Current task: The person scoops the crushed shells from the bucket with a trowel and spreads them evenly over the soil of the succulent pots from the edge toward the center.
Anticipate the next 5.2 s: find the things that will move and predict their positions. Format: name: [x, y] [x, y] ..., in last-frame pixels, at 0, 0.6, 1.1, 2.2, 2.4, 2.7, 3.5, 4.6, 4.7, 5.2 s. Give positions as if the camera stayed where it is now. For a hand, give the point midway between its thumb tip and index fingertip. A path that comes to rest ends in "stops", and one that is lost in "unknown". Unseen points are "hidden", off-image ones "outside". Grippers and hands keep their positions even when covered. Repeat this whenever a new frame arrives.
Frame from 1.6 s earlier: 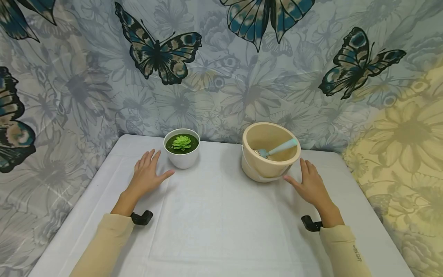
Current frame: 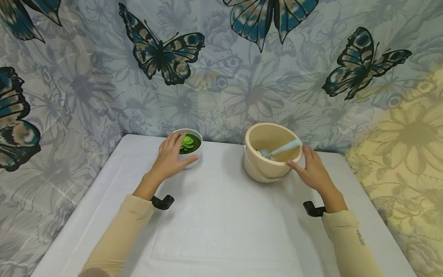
light blue plastic trowel: [278, 151] [278, 151] [278, 151] [278, 151] [278, 151] [277, 150] [274, 146] [277, 141] [278, 141] [278, 146]
left hand: [197, 144] [212, 140] [230, 140] [259, 145] stops
right hand: [303, 151] [301, 147] [302, 145] [299, 142] [300, 142] [301, 141] [295, 134] [290, 132] [291, 133] [288, 135]

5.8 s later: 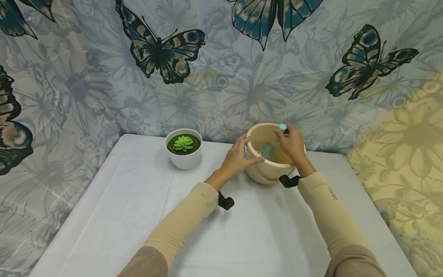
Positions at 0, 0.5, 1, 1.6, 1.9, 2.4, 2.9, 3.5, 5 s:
light blue plastic trowel: [273, 142] [269, 143] [269, 143] [270, 145] [270, 144] [273, 144] [275, 144] [279, 143] [293, 140]
right hand: [284, 130] [281, 129] [280, 130] [280, 132] [280, 131] [287, 130] [293, 128] [304, 127] [325, 128]

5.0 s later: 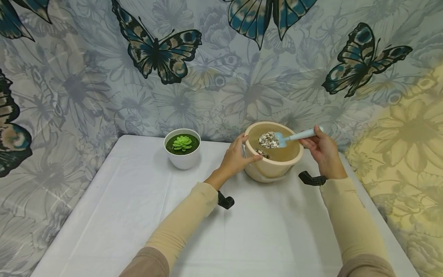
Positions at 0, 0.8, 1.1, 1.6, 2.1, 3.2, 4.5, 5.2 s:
light blue plastic trowel: [291, 138] [292, 138] [292, 137] [292, 137] [292, 136] [290, 132] [278, 130] [268, 130]
right hand: [322, 126] [323, 127] [323, 127] [322, 126] [323, 125] [322, 121] [309, 118] [298, 118]

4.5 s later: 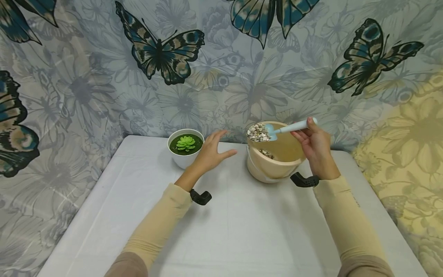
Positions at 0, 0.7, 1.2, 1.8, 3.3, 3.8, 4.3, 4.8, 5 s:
light blue plastic trowel: [282, 130] [272, 130] [263, 130] [253, 130] [229, 130] [219, 131] [213, 134] [210, 134] [208, 134]
left hand: [238, 140] [226, 138] [218, 135] [211, 135] [192, 138] [188, 139] unknown
right hand: [314, 118] [302, 118] [294, 118] [283, 117] [257, 117] [247, 118] [239, 120] [235, 120] [233, 120]

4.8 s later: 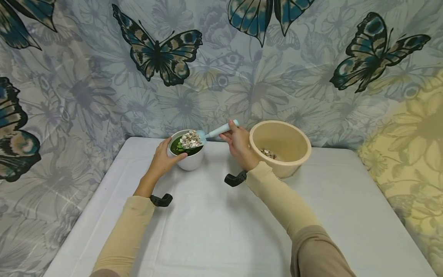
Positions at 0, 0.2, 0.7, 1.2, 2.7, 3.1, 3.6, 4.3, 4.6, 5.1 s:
light blue plastic trowel: [210, 135] [208, 134] [206, 134] [203, 133] [197, 133] [198, 133] [196, 134] stops
right hand: [235, 120] [233, 120] [229, 119] [224, 118] [216, 117] [217, 117] [215, 118] [212, 118] stops

